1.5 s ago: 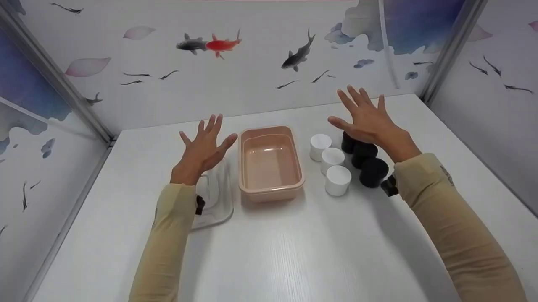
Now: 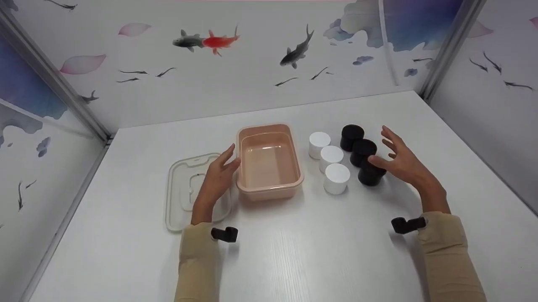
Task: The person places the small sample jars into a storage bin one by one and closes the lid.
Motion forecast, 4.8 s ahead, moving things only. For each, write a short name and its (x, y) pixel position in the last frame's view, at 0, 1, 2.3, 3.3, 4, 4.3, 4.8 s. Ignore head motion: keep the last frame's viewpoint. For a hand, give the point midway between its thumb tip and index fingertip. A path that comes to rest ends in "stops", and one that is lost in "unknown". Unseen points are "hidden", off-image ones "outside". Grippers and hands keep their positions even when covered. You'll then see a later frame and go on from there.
small black jar: (372, 172) (372, 170) (368, 157) (337, 147) (319, 135) (309, 132) (287, 128)
left hand: (242, 151) (243, 163) stops
right hand: (379, 143) (377, 167) (373, 154) (341, 145) (324, 133) (315, 130) (292, 126)

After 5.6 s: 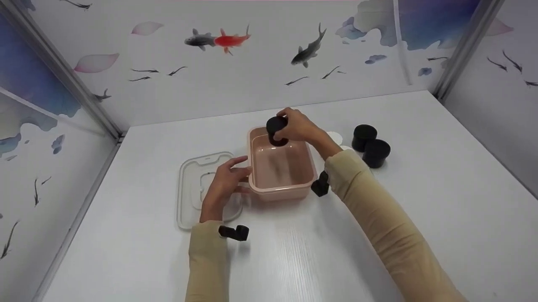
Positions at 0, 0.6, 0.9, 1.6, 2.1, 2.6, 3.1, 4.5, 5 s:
small black jar: (277, 131) (267, 136) (266, 139) (265, 148) stops
right hand: (280, 128) (272, 134) (272, 139) (269, 149) (273, 135) (280, 130) (295, 129) (374, 135) (379, 144)

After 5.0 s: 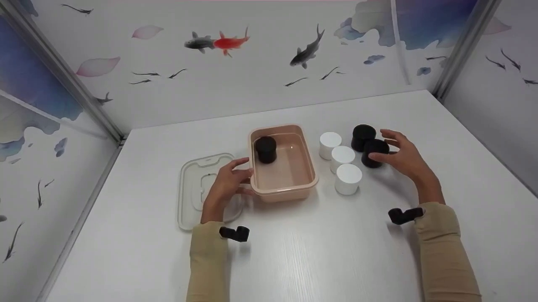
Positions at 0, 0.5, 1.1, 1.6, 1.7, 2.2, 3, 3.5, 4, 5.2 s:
small black jar: (375, 154) (375, 153) (378, 152) (375, 140) (374, 138) (363, 131) (328, 142) (309, 140) (290, 147) (270, 161)
right hand: (378, 143) (377, 148) (380, 149) (379, 137) (378, 135) (366, 129) (330, 139) (311, 139) (293, 146) (276, 160)

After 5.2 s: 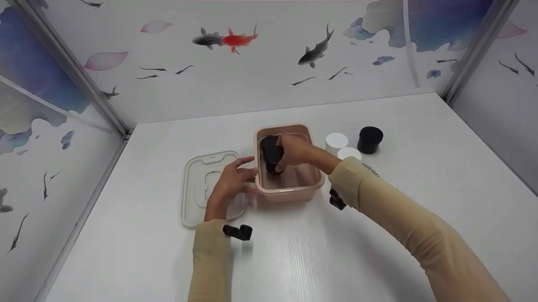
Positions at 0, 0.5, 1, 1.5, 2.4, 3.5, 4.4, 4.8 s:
right hand: (281, 159) (280, 163) (279, 159) (284, 143) (328, 136) (377, 125) (375, 136) (375, 132)

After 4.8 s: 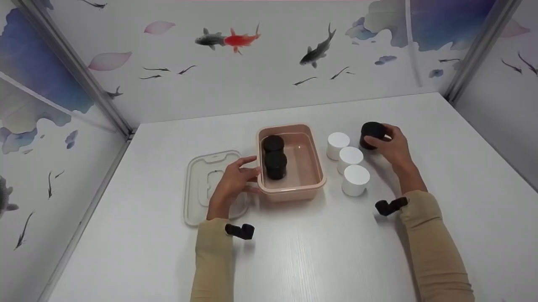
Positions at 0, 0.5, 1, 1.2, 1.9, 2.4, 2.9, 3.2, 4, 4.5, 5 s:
small black jar: (372, 136) (369, 126) (359, 119) (353, 118) (319, 136) (298, 159) (286, 170) (279, 174) (277, 178) stops
right hand: (377, 132) (374, 123) (365, 116) (360, 117) (324, 133) (300, 158) (288, 170) (282, 173) (281, 179) (297, 157) (323, 163)

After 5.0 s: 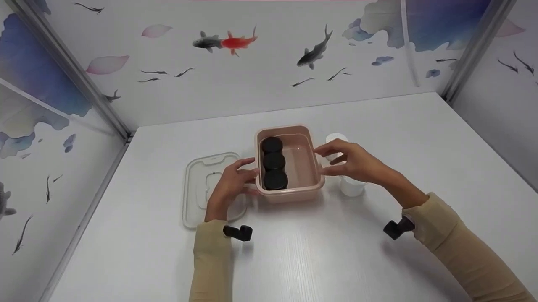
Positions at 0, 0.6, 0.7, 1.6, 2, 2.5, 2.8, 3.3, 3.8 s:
small white jar: (353, 184) (353, 184) (353, 184) (353, 183) (348, 184) (340, 175) (335, 170) (318, 150) (301, 143)
right hand: (321, 164) (345, 170) (348, 172) (356, 182) (351, 181) (341, 173) (336, 167) (320, 145) (302, 137)

